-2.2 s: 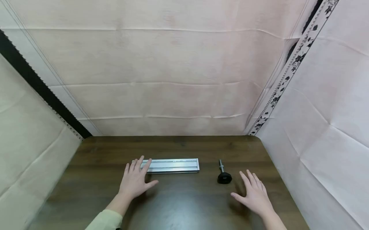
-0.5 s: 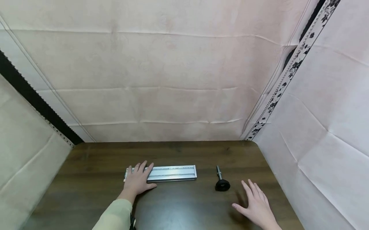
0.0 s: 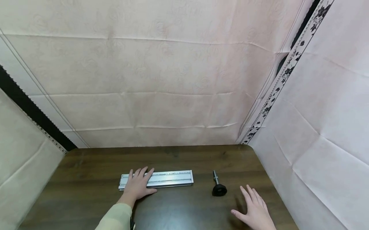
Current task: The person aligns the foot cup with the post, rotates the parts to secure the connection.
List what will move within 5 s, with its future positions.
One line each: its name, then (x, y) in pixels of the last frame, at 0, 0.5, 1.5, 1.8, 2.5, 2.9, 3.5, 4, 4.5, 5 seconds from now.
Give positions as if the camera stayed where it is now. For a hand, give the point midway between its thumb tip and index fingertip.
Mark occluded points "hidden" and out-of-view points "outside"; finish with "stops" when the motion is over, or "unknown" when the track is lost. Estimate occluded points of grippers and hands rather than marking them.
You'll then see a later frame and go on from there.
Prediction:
silver aluminum post: (156, 180) (156, 180) (158, 183) (159, 184) (171, 186) (175, 189) (181, 194) (186, 199) stops
left hand: (155, 179) (156, 179) (157, 183) (159, 184) (167, 187) (170, 190) (176, 196) (180, 201) (180, 202) (180, 204)

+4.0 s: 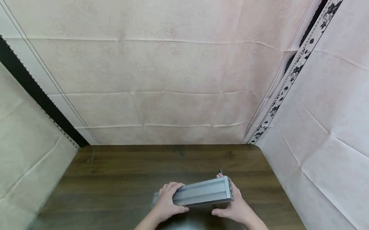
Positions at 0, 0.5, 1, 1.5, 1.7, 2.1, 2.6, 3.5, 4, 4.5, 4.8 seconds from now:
silver aluminum post: (192, 195) (195, 195) (194, 195) (193, 196) (192, 197) (189, 199) (187, 199) (183, 201) stops
left hand: (186, 197) (187, 198) (187, 200) (188, 204) (188, 205) (187, 206) (186, 206) stops
right hand: (214, 193) (210, 191) (204, 188) (201, 183) (199, 184) (189, 190) (182, 191) (178, 191) stops

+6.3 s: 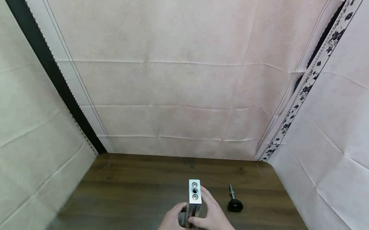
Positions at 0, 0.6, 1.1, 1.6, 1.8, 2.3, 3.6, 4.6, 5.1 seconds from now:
black foot cup with threaded stem: (235, 203) (235, 203) (235, 203) (235, 203) (235, 202) (235, 203) (240, 208) (245, 201) (241, 191)
right hand: (189, 201) (205, 201) (230, 198) (236, 204) (236, 206) (235, 206) (237, 209) (243, 199) (239, 187)

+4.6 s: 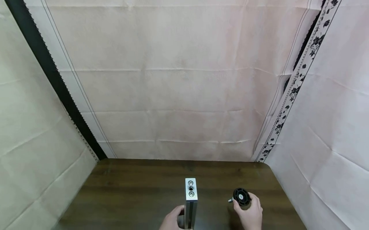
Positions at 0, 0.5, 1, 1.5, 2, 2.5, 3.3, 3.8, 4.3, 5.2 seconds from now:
black foot cup with threaded stem: (240, 197) (235, 186) (227, 173) (215, 163) (205, 162) (197, 163) (193, 165) (191, 166) (193, 165) (194, 164)
right hand: (240, 198) (234, 185) (224, 170) (212, 159) (202, 158) (194, 159) (189, 161) (187, 165) (190, 164) (190, 162)

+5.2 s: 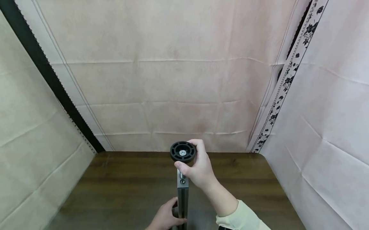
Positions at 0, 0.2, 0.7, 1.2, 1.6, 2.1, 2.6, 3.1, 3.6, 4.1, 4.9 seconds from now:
right hand: (179, 154) (180, 153) (179, 153) (177, 153) (177, 155) (177, 155) (182, 150) (174, 148) (172, 155) stops

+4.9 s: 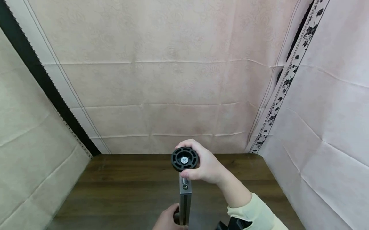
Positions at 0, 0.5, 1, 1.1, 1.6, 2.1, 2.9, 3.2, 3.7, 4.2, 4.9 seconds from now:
right hand: (177, 161) (180, 159) (178, 159) (178, 158) (179, 156) (183, 154) (184, 152) (183, 153) (183, 156) (184, 157) (184, 159)

